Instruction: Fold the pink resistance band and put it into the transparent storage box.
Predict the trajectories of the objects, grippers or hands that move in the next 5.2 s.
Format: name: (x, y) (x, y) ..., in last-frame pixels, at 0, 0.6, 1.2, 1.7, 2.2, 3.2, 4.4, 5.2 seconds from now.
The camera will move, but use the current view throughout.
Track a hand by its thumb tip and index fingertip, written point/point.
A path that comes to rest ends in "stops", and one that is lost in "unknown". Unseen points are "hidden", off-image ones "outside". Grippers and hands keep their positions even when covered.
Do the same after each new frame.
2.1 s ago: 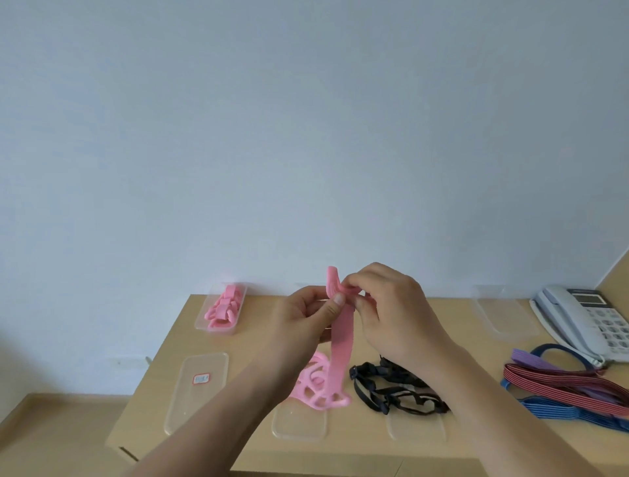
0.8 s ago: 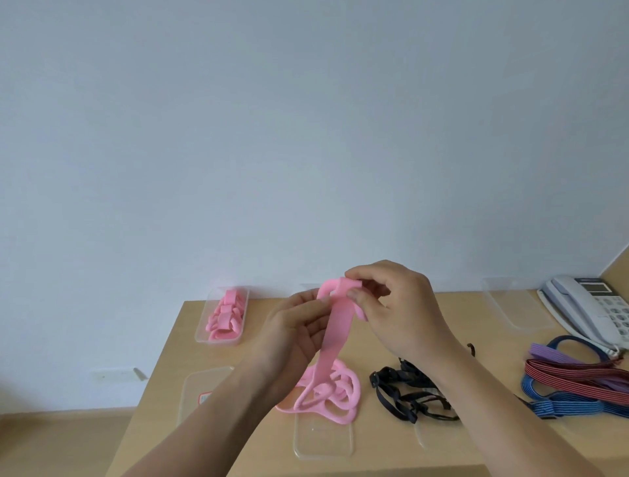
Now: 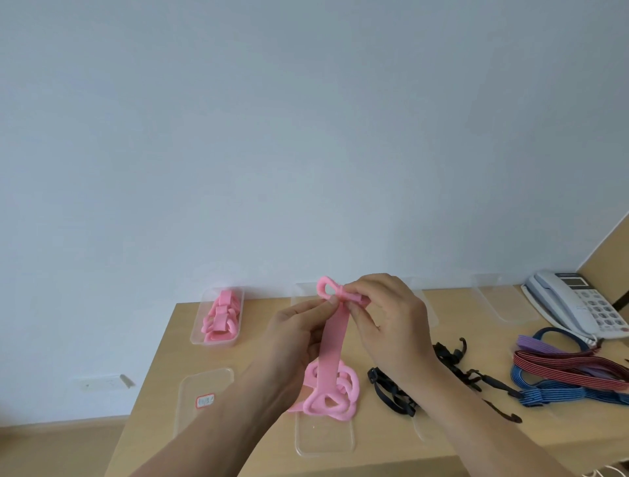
pink resistance band: (333, 334) (335, 336) (337, 340) (335, 310) (339, 328) (349, 246) (287, 275) (290, 309)
left hand: (336, 299)/(349, 306) (344, 307)/(331, 285) (338, 305)/(355, 311) (348, 289)/(340, 286) (342, 288)/(355, 306) (348, 210)/(381, 232) (297, 274)/(300, 258) (291, 311)/(301, 308)
right hand: (353, 299)/(347, 292) (352, 309)/(344, 302) (356, 308)/(345, 305) (358, 283)/(354, 268) (358, 302)/(353, 289) (362, 228)/(353, 205) (284, 300)/(281, 262) (294, 320)/(284, 299)

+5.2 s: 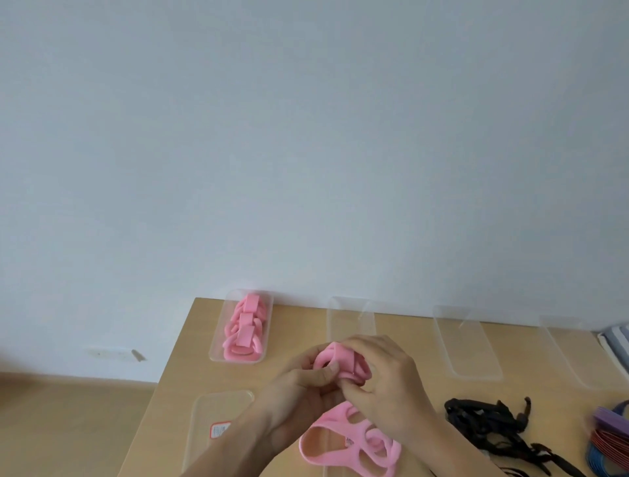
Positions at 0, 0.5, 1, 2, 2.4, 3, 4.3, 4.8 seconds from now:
pink resistance band: (342, 361) (359, 347) (345, 314) (356, 332) stops
pink resistance band: (350, 447) (350, 447) (350, 447) (359, 439) (398, 454) (421, 338) (544, 410) outside
left hand: (345, 370)/(353, 356) (367, 350)/(361, 343) (327, 342)/(328, 337) (345, 438)/(352, 406) (386, 438)/(384, 442) (436, 220)/(459, 216) (558, 287)/outside outside/(617, 390)
right hand: (347, 378)/(337, 351) (363, 364)/(355, 340) (359, 326)/(352, 316) (380, 421)/(383, 424) (431, 367)/(426, 366) outside outside (618, 356)/(601, 368)

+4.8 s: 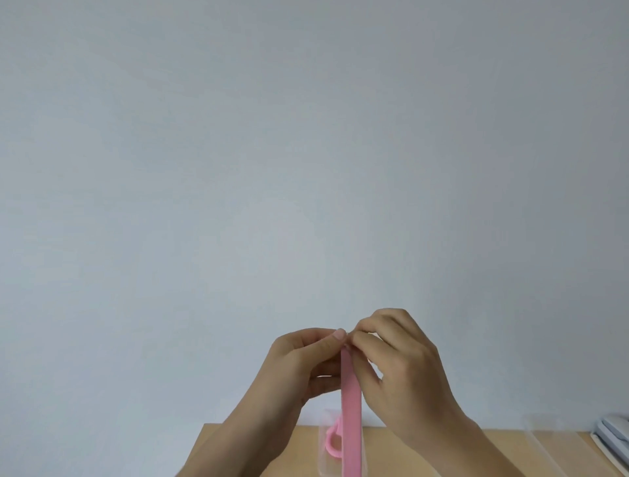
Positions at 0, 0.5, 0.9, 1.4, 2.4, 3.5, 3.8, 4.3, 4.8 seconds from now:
pink resistance band: (351, 393) (329, 396) (329, 394) (345, 397) (342, 393) (336, 413) (350, 445) (346, 436) (340, 438)
left hand: (342, 332)/(357, 349) (338, 348)/(348, 344) (338, 356)/(353, 374) (352, 355)/(366, 373) (349, 349)/(365, 355) (339, 374)/(352, 371) (352, 385)/(363, 407) (353, 403)/(359, 403) (343, 405)/(354, 421)
right hand: (361, 340)/(356, 345) (347, 345)/(341, 336) (357, 346)/(344, 348) (372, 350)/(363, 345) (370, 351)/(367, 339) (349, 376)/(342, 372) (364, 388)/(360, 387) (368, 410)/(354, 398) (361, 398)/(355, 388)

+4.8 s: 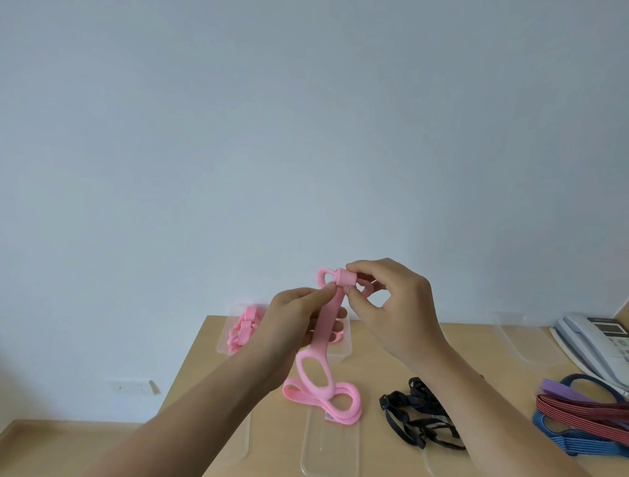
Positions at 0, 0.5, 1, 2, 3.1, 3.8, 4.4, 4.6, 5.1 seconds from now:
pink resistance band: (328, 317) (326, 329) (347, 329) (382, 323) (314, 344) (326, 337) stops
pink resistance band: (323, 399) (323, 399) (323, 399) (323, 399) (323, 399) (323, 399) (334, 382) (334, 358) (389, 313)
left hand: (333, 289)/(342, 304) (334, 305)/(345, 305) (350, 304)/(362, 307) (390, 316)/(388, 317) (300, 336)/(307, 329) (310, 336)/(309, 333) (327, 380)/(331, 362) (336, 357)/(332, 361) (394, 289)/(402, 289)
right hand: (351, 283)/(345, 274) (347, 297)/(343, 292) (358, 303)/(353, 293) (391, 318)/(391, 298) (313, 351)/(309, 339) (334, 341)/(336, 334) (340, 361)/(336, 358) (348, 326)/(344, 321) (399, 277)/(396, 269)

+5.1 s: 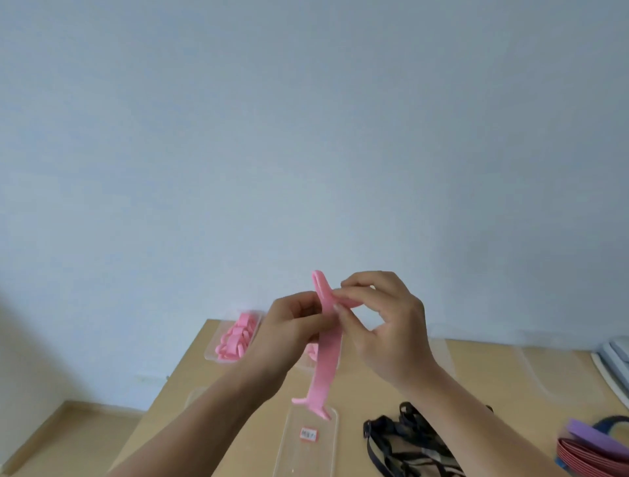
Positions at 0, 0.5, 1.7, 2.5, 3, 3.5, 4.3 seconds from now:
pink resistance band: (329, 339) (311, 343) (285, 350) (295, 357) (290, 355) (288, 375) (278, 389)
left hand: (335, 312)/(347, 312) (306, 299)/(326, 302) (285, 314)/(285, 297) (294, 324)/(308, 327) (291, 337)/(303, 335) (282, 328)/(300, 347) (280, 364)/(280, 323)
right hand: (342, 299)/(338, 290) (323, 296)/(315, 282) (294, 319)/(285, 308) (315, 321)/(302, 309) (298, 326)/(295, 315) (300, 336)/(293, 334) (291, 348)/(281, 339)

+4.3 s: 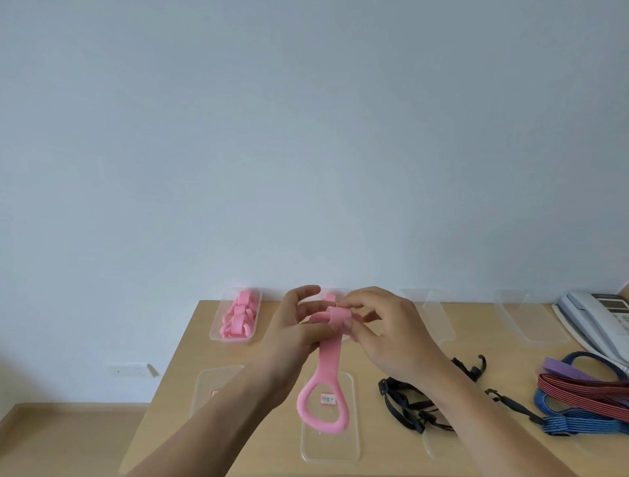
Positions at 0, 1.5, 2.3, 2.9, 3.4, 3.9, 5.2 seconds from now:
pink resistance band: (330, 356) (329, 339) (326, 338) (300, 349) (283, 356) (316, 330) (319, 319)
left hand: (339, 331)/(323, 292) (334, 311)/(344, 319) (332, 331)/(342, 326) (305, 336)/(330, 327) (297, 332)/(315, 343) (303, 317)/(302, 325) (306, 323)/(302, 320)
right hand: (345, 315)/(335, 307) (347, 319)/(334, 315) (344, 321)/(329, 309) (320, 347)/(311, 343) (289, 390)/(294, 369) (323, 349)/(320, 333) (333, 329)/(322, 327)

